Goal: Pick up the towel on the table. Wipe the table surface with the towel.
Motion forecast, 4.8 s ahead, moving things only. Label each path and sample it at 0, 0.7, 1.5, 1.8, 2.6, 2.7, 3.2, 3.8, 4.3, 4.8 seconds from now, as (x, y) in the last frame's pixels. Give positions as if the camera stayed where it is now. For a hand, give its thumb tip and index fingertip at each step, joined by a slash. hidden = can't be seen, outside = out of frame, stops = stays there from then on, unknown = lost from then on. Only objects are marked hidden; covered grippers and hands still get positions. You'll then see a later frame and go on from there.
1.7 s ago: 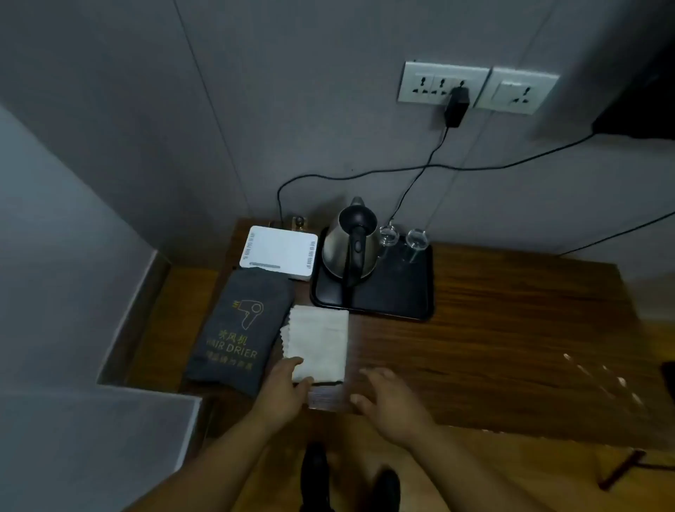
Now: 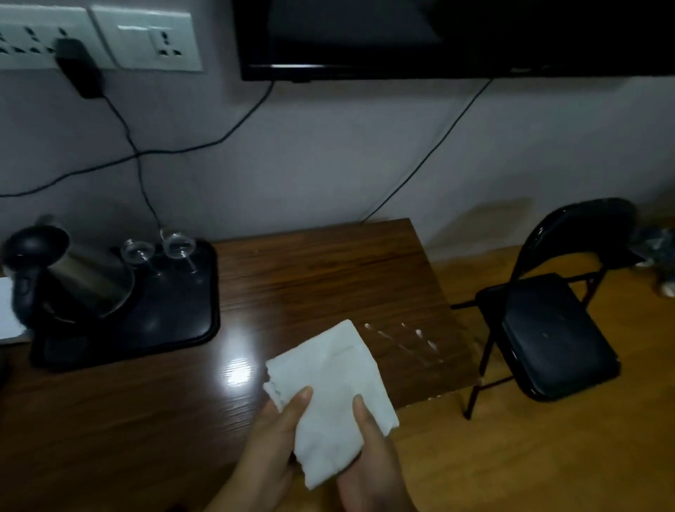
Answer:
white folded towel: (331, 396) (455, 387) (451, 345) (440, 357) (423, 338) (404, 321) (414, 326) (410, 311) (418, 326) (418, 338)
left hand: (317, 393)/(318, 376) (423, 379)/(419, 377) (364, 377)/(331, 345) (368, 399)/(328, 347) (366, 407)/(329, 347) stops
right hand: (355, 408)/(338, 405) (465, 390)/(441, 385) (444, 391)/(435, 346) (439, 414)/(420, 366) (418, 369)/(406, 338) (387, 345)/(382, 317) (411, 353)/(398, 324) (400, 333)/(393, 308) (421, 362)/(404, 331) (424, 325)/(414, 331)

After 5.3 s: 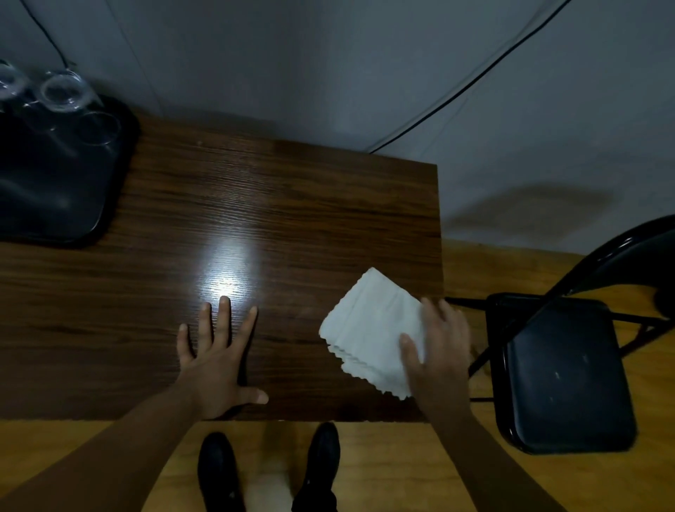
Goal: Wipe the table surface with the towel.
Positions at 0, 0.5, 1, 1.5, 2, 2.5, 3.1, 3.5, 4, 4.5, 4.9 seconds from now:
white folded towel: (380, 334) (388, 364) (402, 215) (303, 238) (380, 349) (398, 191) (388, 364) (350, 245) (297, 370) (189, 359) (316, 282)
right hand: (403, 335)/(426, 301) (356, 371)/(372, 343) (372, 208)/(393, 189) (274, 257)/(278, 222) (361, 375)/(353, 334) (372, 197)/(383, 173) (364, 391)/(360, 346) (319, 255)/(332, 224) (261, 381)/(291, 341) (145, 377)/(184, 331) (287, 263)/(325, 251)

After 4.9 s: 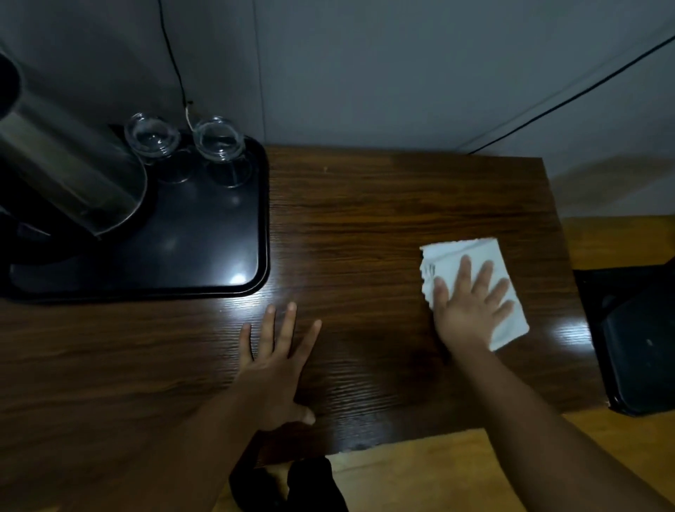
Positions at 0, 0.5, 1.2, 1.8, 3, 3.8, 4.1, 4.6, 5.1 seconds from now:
white folded towel: (472, 295) (366, 176) (387, 369) (324, 190) (355, 419) (203, 369) (69, 373) (94, 426) (17, 430)
right hand: (442, 280)/(467, 261) (337, 185)/(350, 155) (362, 401)/(354, 354) (292, 206)/(299, 174) (328, 462)/(324, 405) (138, 387)/(179, 340) outside/(35, 346) (46, 495)/(55, 420) outside

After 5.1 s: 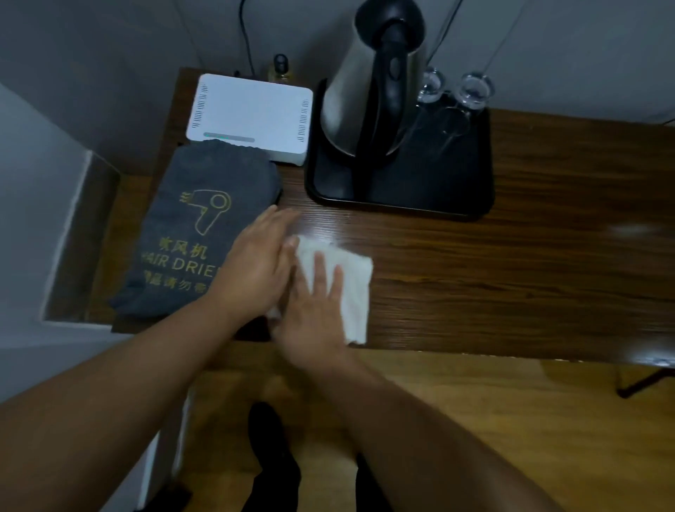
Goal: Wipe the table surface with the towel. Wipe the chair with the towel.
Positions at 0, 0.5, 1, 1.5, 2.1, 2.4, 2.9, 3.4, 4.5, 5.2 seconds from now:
white folded towel: (322, 290) (445, 327) (459, 266) (564, 273) (519, 317) (651, 344) outside outside outside outside
left hand: (290, 238)/(294, 213) (377, 280)/(365, 242) (420, 336)/(384, 249) (418, 338)/(379, 248) (484, 257)/(467, 288) (625, 297)/(607, 308) outside outside outside outside
right hand: (274, 315)/(287, 272) (415, 360)/(410, 315) (423, 270)/(429, 242) (526, 284)/(531, 250) (500, 339)/(490, 294) (600, 417)/(638, 315) outside outside outside outside

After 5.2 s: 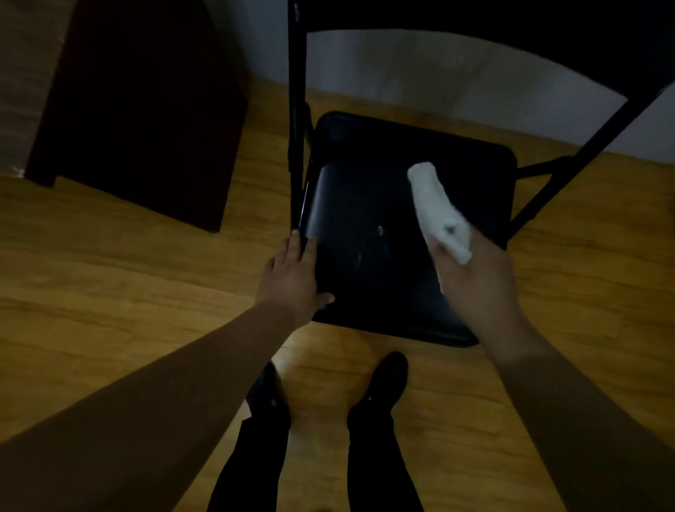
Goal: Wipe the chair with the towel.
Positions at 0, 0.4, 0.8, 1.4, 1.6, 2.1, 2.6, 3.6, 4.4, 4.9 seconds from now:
white folded towel: (439, 216) (365, 289) (378, 259) (398, 251) (377, 205) (375, 214) (434, 262) (468, 244) (336, 217) (404, 312)
left hand: (332, 292)/(309, 232) (318, 287)/(313, 239) (321, 284)/(314, 238) (327, 292)/(313, 240) (328, 296)/(314, 241) (328, 296)/(314, 240) (328, 296)/(314, 239) (330, 296)/(314, 240) (262, 255)/(266, 216) (337, 279)/(332, 239)
right hand: (433, 240)/(431, 228) (352, 318)/(343, 283) (368, 292)/(360, 251) (397, 278)/(387, 241) (365, 237)/(365, 201) (355, 234)/(358, 218) (445, 252)/(488, 234) (440, 225)/(468, 211) (289, 234)/(306, 188) (361, 332)/(380, 288)

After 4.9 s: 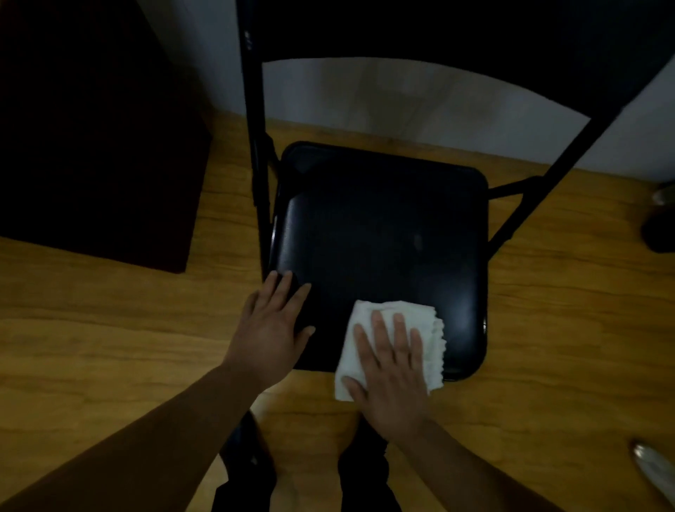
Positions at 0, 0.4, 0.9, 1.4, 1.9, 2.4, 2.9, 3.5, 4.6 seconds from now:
white folded towel: (391, 349) (466, 342) (459, 233) (393, 187) (310, 224) (367, 336) (465, 284) (357, 178) (333, 302)
left hand: (314, 321)/(306, 276) (360, 360)/(341, 269) (360, 365)/(337, 273) (357, 360)/(342, 272) (270, 308)/(252, 273) (317, 296)/(296, 263) (358, 349)/(316, 262) (355, 349)/(317, 261) (306, 289)/(284, 253)
right hand: (346, 376)/(362, 325) (426, 350)/(456, 309) (422, 231)/(450, 191) (351, 177)/(371, 144) (264, 244)/(281, 195) (321, 357)/(340, 306) (426, 283)/(455, 247) (317, 169)/(334, 137) (279, 330)/(291, 272)

